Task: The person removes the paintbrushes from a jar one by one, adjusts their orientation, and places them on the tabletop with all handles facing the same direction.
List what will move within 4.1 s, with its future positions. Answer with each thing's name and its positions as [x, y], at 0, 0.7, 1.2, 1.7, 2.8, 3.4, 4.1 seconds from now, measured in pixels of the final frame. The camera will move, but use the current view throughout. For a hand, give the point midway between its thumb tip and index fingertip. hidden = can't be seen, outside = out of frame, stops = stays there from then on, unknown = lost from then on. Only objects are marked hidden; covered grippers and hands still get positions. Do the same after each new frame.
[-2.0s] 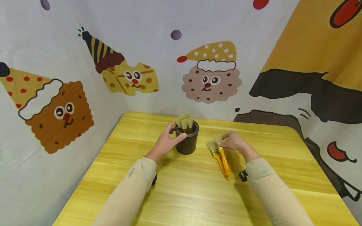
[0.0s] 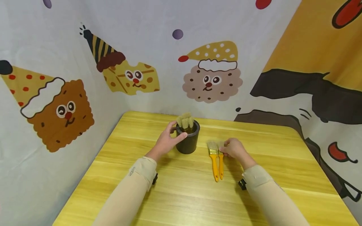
narrow orange-handled paintbrush: hidden [191, 126] [191, 126] [200, 113] [241, 145] [235, 159] [228, 161]
right hand: [223, 147] [198, 125] [192, 124] [205, 107] [242, 134] [236, 146] [228, 152]

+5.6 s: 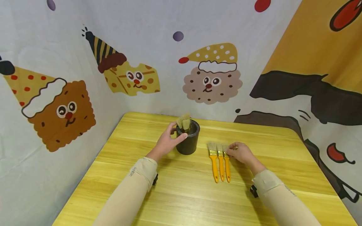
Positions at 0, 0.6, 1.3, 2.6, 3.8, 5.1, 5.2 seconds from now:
narrow orange-handled paintbrush: hidden hidden hidden hidden [188, 126] [207, 116] [213, 116]
right hand: [229, 150] [229, 149] [230, 136] [186, 127] [188, 131] [215, 109] [221, 110]

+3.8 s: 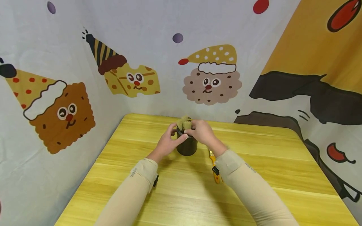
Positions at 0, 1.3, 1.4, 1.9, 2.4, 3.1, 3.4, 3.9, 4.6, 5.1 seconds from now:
narrow orange-handled paintbrush: [188, 127] [207, 117] [212, 117] [232, 137] [246, 156] [249, 165] [249, 167] stops
right hand: [188, 132] [215, 110] [221, 110] [237, 124] [248, 141] [249, 153] [249, 154] stops

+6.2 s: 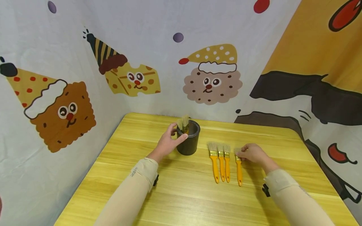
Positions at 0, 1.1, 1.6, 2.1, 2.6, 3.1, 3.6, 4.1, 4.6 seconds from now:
right hand: [241, 154] [238, 151] [239, 149] [229, 134] [201, 124] [190, 125] [185, 127] [187, 127] [191, 121]

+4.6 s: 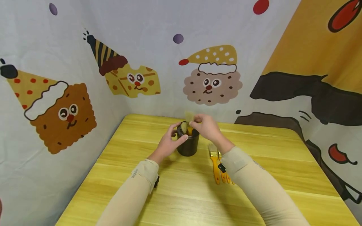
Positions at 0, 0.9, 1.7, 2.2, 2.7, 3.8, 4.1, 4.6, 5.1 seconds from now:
wide orange-handled paintbrush: [189, 126] [213, 115] [226, 137] [233, 146] [236, 154] [244, 159] [245, 161] [245, 163] [244, 164]
right hand: [191, 122] [220, 110] [231, 129] [236, 137] [238, 143] [247, 148] [248, 151] [247, 152] [246, 153]

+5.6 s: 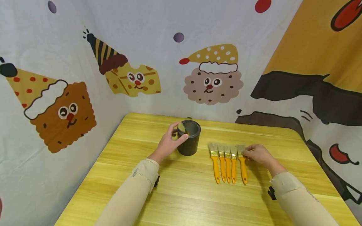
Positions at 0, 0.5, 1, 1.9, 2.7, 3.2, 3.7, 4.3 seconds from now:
right hand: [246, 152] [248, 154] [247, 154] [247, 154] [247, 154] [247, 154] [249, 146] [228, 130]

